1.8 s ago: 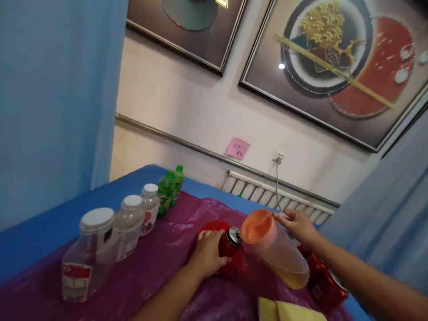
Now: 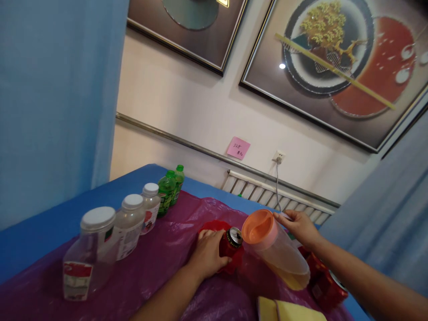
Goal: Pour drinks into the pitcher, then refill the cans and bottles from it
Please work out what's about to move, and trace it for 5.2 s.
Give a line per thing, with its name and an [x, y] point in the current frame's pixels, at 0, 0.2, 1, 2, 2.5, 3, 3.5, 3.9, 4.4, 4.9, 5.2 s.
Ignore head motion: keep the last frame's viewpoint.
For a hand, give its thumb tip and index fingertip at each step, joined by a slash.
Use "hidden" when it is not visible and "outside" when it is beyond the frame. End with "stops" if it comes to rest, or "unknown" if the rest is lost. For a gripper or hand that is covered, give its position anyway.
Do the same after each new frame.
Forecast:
clear pitcher with orange lid: [276, 250] [275, 250] [275, 249] [275, 250] [273, 250] [272, 246] [271, 243] stops
red can with black top band: [230, 243] [230, 244] [231, 244] [231, 244] [230, 244] [227, 238] [226, 234] [229, 231] [235, 239] [248, 255] [321, 288]
left hand: [230, 264]/[229, 236] [230, 264]/[230, 236] [230, 265]/[229, 237] [230, 264]/[229, 238] [230, 264]/[228, 236] [228, 254]/[224, 228] [226, 245]/[223, 223] [232, 241]/[225, 222] [233, 248]/[230, 224] [236, 264]/[242, 236] [237, 258]/[241, 232]

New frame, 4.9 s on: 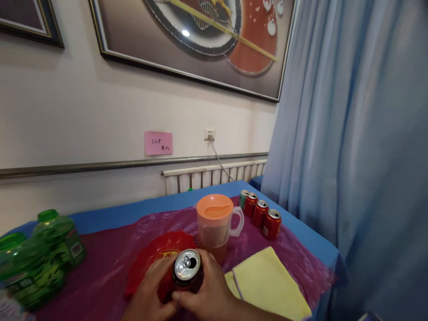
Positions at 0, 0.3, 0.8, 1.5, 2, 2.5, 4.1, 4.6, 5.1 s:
red can with black top band: [184, 277] [255, 255] [290, 238] [288, 239] [293, 246] stops
clear bottle with red label and green neck band: hidden hidden hidden hidden hidden hidden outside [130, 259] [151, 269]
white bottle cap: hidden hidden hidden hidden hidden hidden hidden [137, 228] [185, 249]
left hand: [181, 292]/[179, 255] [179, 285]/[177, 252] [172, 273]/[170, 251] [173, 271]/[172, 252] [160, 284]/[164, 266] [141, 266]/[141, 252] outside [143, 261]/[124, 247] [142, 281]/[142, 257]
right hand: [177, 301]/[186, 257] [248, 263]/[254, 239] [284, 235]/[292, 231] [289, 241]/[299, 234] outside outside outside outside outside/[190, 319]

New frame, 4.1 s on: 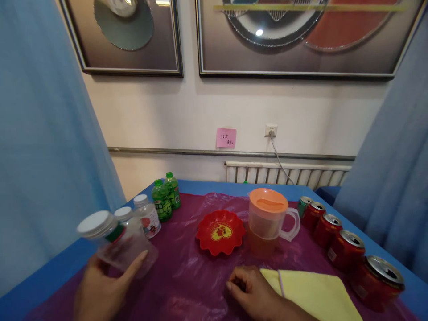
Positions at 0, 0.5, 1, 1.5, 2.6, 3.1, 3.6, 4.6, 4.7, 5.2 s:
clear bottle with red label and green neck band: [124, 250] [202, 207] [214, 220] [216, 221] [219, 223] [219, 223] [219, 223] [214, 218] stops
white bottle cap: [96, 224] [207, 190] [235, 217] [240, 225] [242, 233] [243, 232] [242, 249] [240, 282] stops
left hand: [144, 250]/[126, 247] [209, 213]/[199, 199] [207, 225]/[208, 210] [205, 226]/[211, 211] [206, 228]/[215, 213] [206, 227]/[215, 212] [205, 227]/[214, 212] [217, 226]/[210, 212] [217, 227]/[212, 213] [218, 230]/[212, 216]
right hand: [230, 288]/[230, 294] [229, 282]/[230, 286] [234, 272]/[234, 268] [237, 232]/[241, 226] [239, 244]/[243, 222] [240, 244]/[243, 223] [243, 243]/[240, 228] [243, 296]/[244, 279] [261, 268]/[262, 254] [288, 209]/[290, 222]

